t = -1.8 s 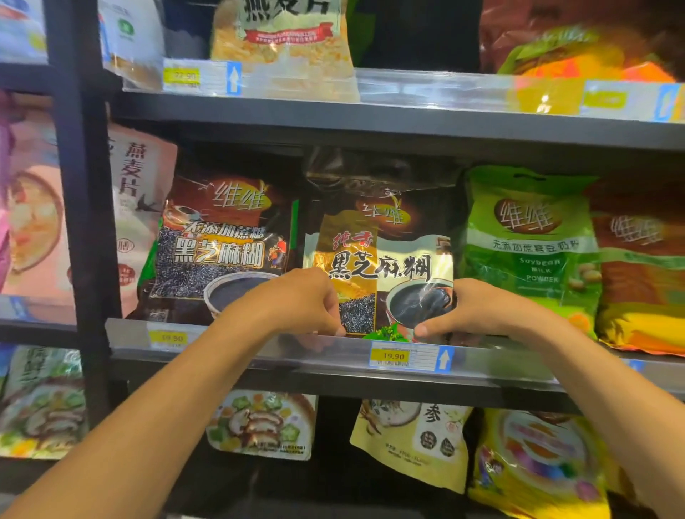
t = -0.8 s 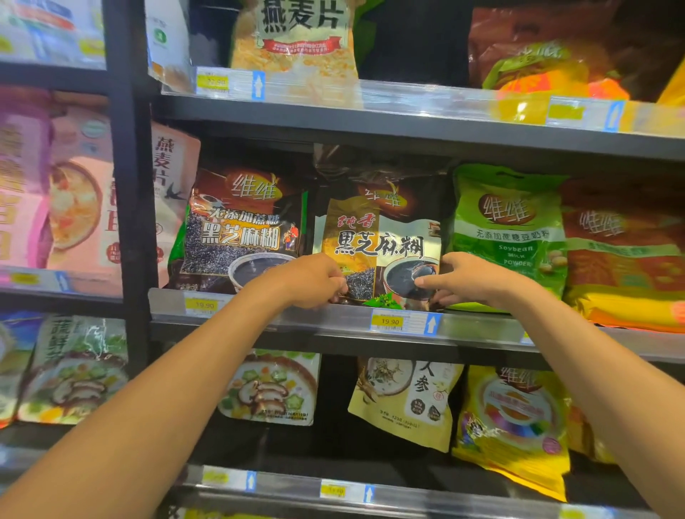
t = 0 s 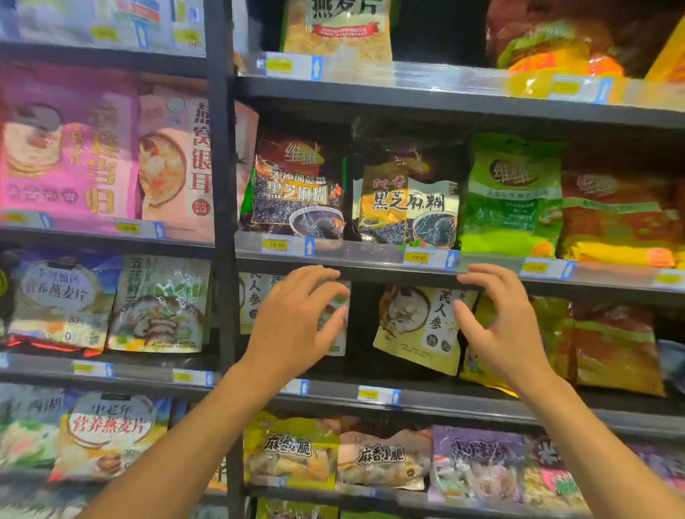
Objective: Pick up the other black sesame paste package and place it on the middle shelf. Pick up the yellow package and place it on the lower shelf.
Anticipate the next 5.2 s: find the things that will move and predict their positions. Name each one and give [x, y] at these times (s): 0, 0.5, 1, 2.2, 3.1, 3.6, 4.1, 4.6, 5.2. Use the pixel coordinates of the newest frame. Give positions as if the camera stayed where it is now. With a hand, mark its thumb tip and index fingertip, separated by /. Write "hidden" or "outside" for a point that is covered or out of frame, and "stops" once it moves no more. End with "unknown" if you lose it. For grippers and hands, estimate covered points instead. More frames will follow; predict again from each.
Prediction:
yellow ginseng oatmeal package: [422, 319] [422, 319] [422, 319] [424, 333] [424, 342] [419, 354] [381, 390] [268, 490] outside
left hand: [339, 314]/[338, 298] [329, 424]/[327, 382] [349, 425]/[343, 378] [409, 338]/[399, 320] [399, 365]/[383, 341] [398, 346]/[378, 346] [355, 378]/[354, 378] [237, 495]/[221, 476] outside
right hand: [458, 310]/[460, 289] [431, 437]/[434, 408] [436, 426]/[441, 398] [440, 335]/[446, 331] [445, 365]/[447, 353] [440, 348]/[443, 352] [413, 410]/[411, 383] outside/[315, 480] outside

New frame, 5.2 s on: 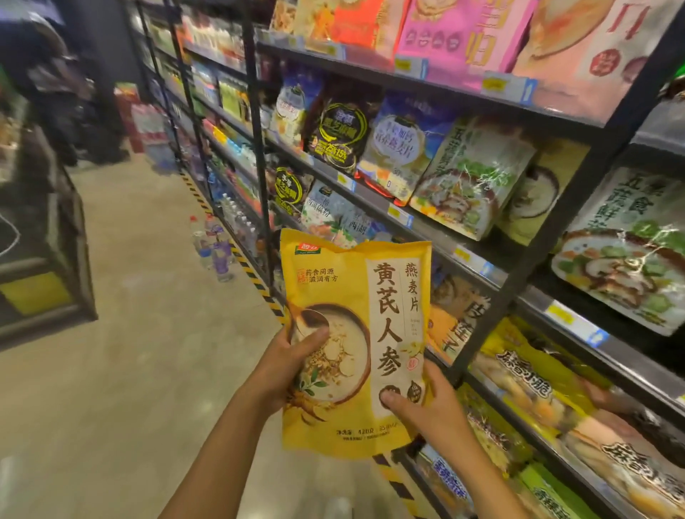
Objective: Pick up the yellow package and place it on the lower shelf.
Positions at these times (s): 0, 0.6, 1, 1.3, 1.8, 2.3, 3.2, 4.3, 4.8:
yellow ginseng oatmeal package: [354, 342] [306, 229] [337, 202] [384, 193] [457, 194] [502, 194] [519, 214] [541, 213] [544, 215]
left hand: [325, 332]/[321, 319] [291, 250]/[284, 236] [325, 217]/[318, 205] [365, 204]/[366, 187] [437, 199]/[447, 186] [484, 193]/[475, 204] [480, 206]/[468, 208] [467, 215]/[456, 216] [430, 221]/[444, 198]
right hand: [378, 393]/[398, 359] [325, 257]/[340, 243] [351, 238]/[370, 219] [380, 221]/[410, 215] [442, 213]/[486, 210] [482, 200]/[547, 217] [471, 233]/[533, 233] [495, 232]/[562, 220] [460, 223]/[501, 218]

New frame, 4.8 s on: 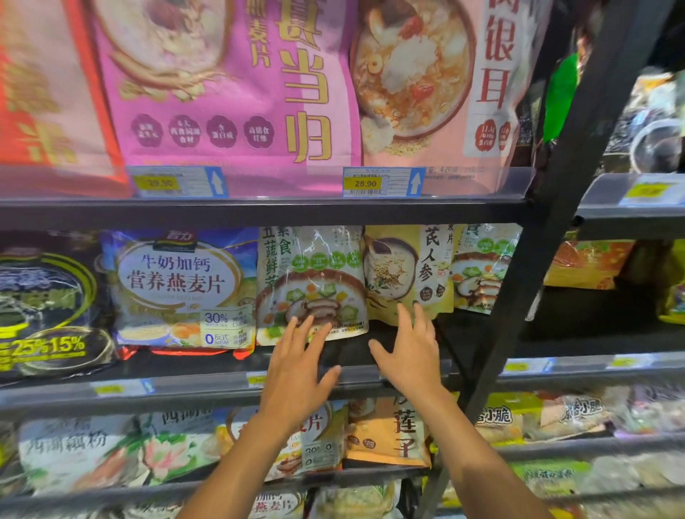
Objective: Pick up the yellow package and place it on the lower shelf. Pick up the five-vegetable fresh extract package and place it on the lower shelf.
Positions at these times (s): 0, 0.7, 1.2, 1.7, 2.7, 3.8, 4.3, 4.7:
green and white five-vegetable package: [487, 268] [487, 268] [487, 268] [487, 268] [487, 268] [541, 291] [549, 285] [580, 306]
left hand: [338, 366]/[325, 322] [393, 484]/[373, 407] [594, 478]/[562, 398] [651, 403]/[606, 345] [559, 355]/[525, 314] [557, 326]/[499, 305] [560, 303]/[528, 284] [562, 294]/[536, 311]
right hand: [370, 341]/[401, 306] [419, 483]/[437, 414] [601, 465]/[626, 411] [656, 395]/[671, 347] [555, 317]/[547, 317] [619, 343]/[641, 346] [637, 319]/[648, 323] outside

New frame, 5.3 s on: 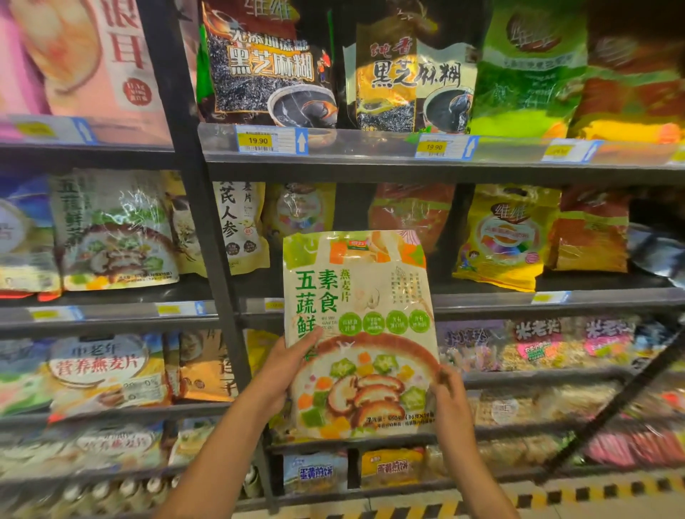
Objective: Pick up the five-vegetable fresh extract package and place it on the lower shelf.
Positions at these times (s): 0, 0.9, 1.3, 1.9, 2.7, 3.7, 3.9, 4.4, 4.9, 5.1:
green and white five-vegetable package: [361, 334] [151, 369] [66, 350] [113, 267] [145, 259] [157, 262] [156, 260] [156, 252] stops
left hand: [324, 330]/[324, 322] [33, 389]/[56, 374] outside [1, 271]/[7, 262] [59, 279]/[53, 255] [72, 284]/[53, 265] [66, 288]/[45, 266] [27, 313]/[5, 277] [62, 377]/[52, 325] [127, 389]/[123, 332]
right hand: [434, 382]/[427, 367] [161, 443]/[213, 400] [41, 420]/[111, 376] [88, 300]/[133, 278] [126, 291]/[157, 267] [127, 286]/[163, 270] [126, 287]/[161, 269] [120, 307]/[157, 275] [138, 374]/[173, 329] [199, 389]/[236, 346]

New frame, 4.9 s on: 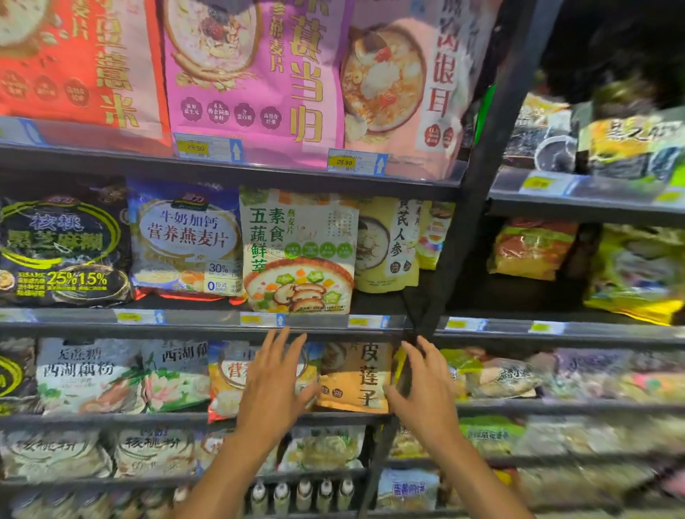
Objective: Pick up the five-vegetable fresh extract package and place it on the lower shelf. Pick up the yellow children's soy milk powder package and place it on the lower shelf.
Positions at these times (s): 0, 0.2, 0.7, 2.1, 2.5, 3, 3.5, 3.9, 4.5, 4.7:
yellow children's soy milk powder package: [639, 271] [639, 271] [639, 271] [653, 280] [653, 287] outside outside outside [682, 425] [643, 428]
left hand: [327, 380]/[307, 331] [396, 396]/[379, 343] [655, 428]/[632, 366] [643, 299]/[591, 273] [643, 305]/[616, 302] [680, 288]/[671, 295] outside outside [656, 442]/[623, 429] [623, 441]/[572, 428]
right hand: [388, 382]/[409, 343] [457, 401]/[481, 363] outside [670, 308]/outside [680, 312]/outside outside outside outside outside outside/[651, 424]

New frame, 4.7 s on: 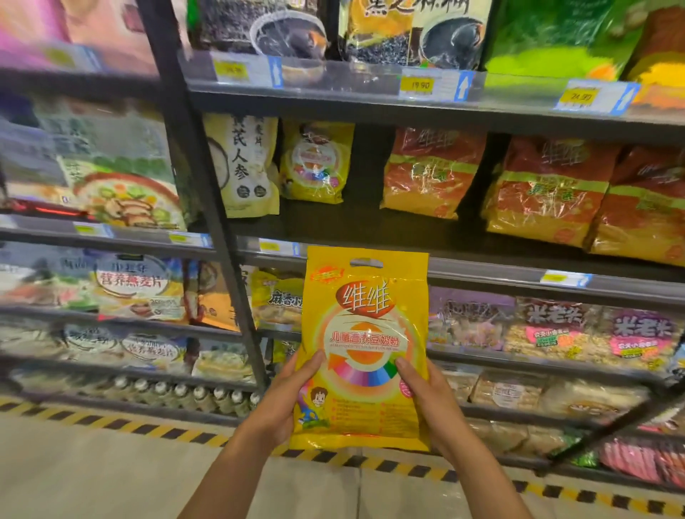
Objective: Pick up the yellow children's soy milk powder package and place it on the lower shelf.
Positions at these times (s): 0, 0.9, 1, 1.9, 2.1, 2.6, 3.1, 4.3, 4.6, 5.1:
yellow children's soy milk powder package: [362, 348] [277, 273] [282, 257] [318, 169] [320, 167] [319, 166] [316, 169] [275, 167] [275, 167] hidden
left hand: [324, 354]/[318, 346] [241, 274]/[254, 272] [249, 259]/[262, 259] [300, 185]/[286, 174] [301, 185]/[286, 174] [291, 189]/[282, 175] [292, 192]/[287, 177] [149, 259]/[127, 212] [15, 288]/outside outside
right hand: [397, 361]/[394, 350] [307, 287]/[315, 279] [303, 280]/[319, 266] [331, 197]/[343, 173] [330, 197]/[343, 169] [325, 195]/[343, 172] [322, 196]/[349, 173] [182, 267]/[178, 212] [68, 266]/[47, 208] outside

